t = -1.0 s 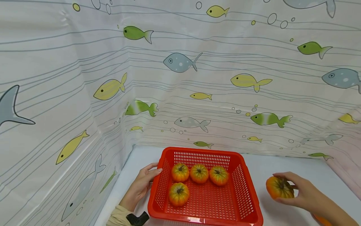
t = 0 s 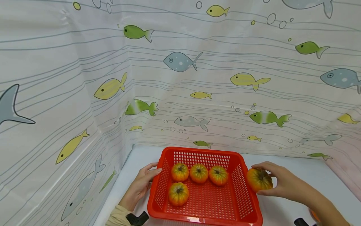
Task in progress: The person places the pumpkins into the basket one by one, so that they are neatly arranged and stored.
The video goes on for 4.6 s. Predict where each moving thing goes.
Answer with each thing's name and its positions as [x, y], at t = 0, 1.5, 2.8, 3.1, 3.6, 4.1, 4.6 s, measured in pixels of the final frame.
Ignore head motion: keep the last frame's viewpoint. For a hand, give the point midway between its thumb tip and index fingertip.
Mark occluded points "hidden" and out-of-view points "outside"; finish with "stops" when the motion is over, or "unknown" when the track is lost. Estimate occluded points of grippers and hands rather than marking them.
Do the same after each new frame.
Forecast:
small orange pumpkin: [259, 180] [222, 185] [203, 194] [201, 196] stops
right hand: [251, 181] [214, 188] [196, 197] [194, 199] stops

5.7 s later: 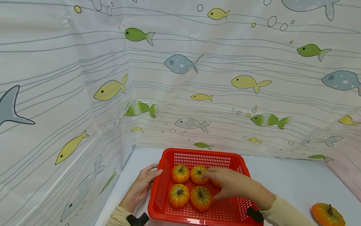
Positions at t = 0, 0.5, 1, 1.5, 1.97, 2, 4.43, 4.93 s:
right hand: [203, 191] [212, 186] [222, 182] [238, 179] [259, 179] [261, 179] unknown

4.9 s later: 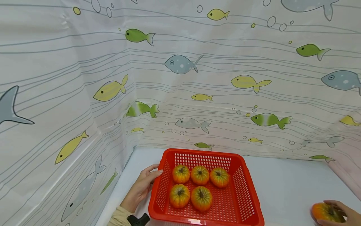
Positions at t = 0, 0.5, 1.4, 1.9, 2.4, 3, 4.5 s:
small orange pumpkin: hidden [320, 210] [298, 198] [288, 191] [278, 185] [263, 180] [236, 178]

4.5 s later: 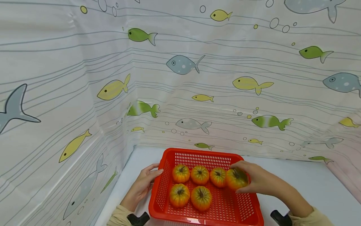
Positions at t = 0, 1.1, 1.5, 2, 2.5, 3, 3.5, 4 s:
small orange pumpkin: [237, 180] [225, 186] [223, 187] [221, 192] [220, 196] [220, 198] [223, 200] [223, 200]
right hand: [228, 181] [217, 189] [216, 192] [216, 197] [215, 200] [214, 203] [211, 202] [213, 195]

